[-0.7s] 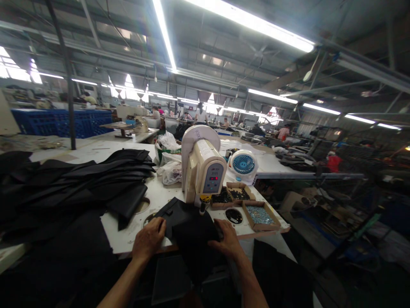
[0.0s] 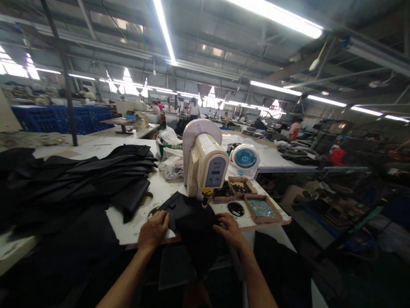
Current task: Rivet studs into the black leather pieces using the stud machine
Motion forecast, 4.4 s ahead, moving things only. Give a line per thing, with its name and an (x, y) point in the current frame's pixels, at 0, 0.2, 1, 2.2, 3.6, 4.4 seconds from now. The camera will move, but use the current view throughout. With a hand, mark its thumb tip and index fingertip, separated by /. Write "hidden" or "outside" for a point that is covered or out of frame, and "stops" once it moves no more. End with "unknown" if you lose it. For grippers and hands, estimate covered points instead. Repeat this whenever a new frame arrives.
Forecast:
left hand: (168, 214)/(168, 218) (168, 214)/(168, 216) (169, 211)/(167, 205) (183, 221)/(185, 214) stops
right hand: (215, 227)/(217, 224) (217, 223)/(219, 226) (219, 217)/(220, 209) (214, 229)/(218, 212) stops

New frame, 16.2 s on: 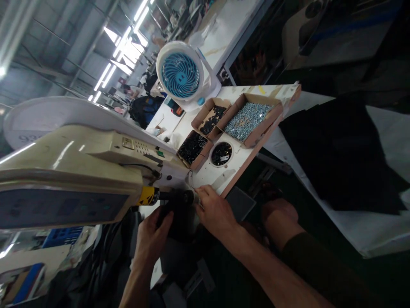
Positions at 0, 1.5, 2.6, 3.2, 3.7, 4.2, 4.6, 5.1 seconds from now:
black leather piece: (178, 227) (181, 228) (187, 229) (195, 230) (207, 227) (194, 221) (189, 220) (186, 222)
left hand: (173, 212)/(172, 212) (171, 211)/(169, 212) (172, 211)/(170, 215) (184, 215)/(180, 205) (204, 221)/(189, 202) (177, 205)/(171, 198) (180, 203)/(181, 192) (180, 203)/(179, 191)
right hand: (197, 204)/(193, 192) (191, 195)/(192, 198) (187, 198)/(189, 201) (188, 196)/(186, 198) (187, 193)/(182, 198) stops

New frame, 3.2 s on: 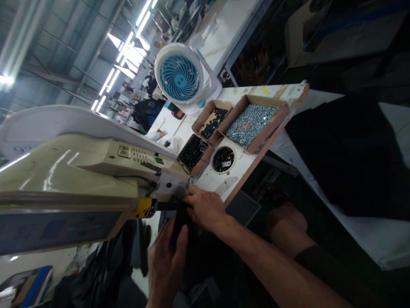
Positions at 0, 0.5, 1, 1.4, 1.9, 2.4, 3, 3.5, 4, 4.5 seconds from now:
black leather piece: (195, 244) (209, 241) (195, 233) (189, 231) (187, 233) (192, 235) stops
left hand: (184, 228)/(180, 215) (206, 235)/(189, 213) (177, 216)/(171, 208) (180, 214)/(181, 201) (180, 213)/(180, 199) (180, 214)/(179, 200) (181, 211)/(181, 200) stops

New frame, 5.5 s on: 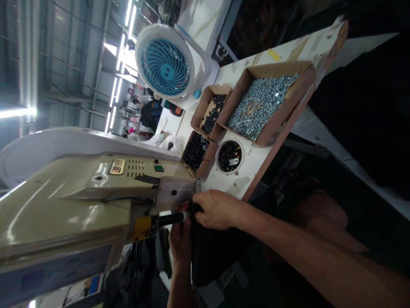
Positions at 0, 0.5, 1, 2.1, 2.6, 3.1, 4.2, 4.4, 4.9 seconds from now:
black leather piece: (215, 248) (210, 251) (208, 244) (205, 238) (206, 251) (197, 252) (200, 253) (197, 257) (190, 256)
left hand: (188, 218)/(187, 206) (186, 218)/(185, 208) (186, 220)/(186, 210) (185, 221)/(185, 209) (186, 230)/(184, 213) unknown
right hand: (199, 216)/(196, 212) (199, 216)/(196, 211) (199, 217)/(196, 212) (198, 218)/(193, 214) (197, 221)/(194, 214) (194, 214)/(192, 212) (179, 231)/(176, 222) (168, 235)/(171, 220) (160, 244)/(165, 228)

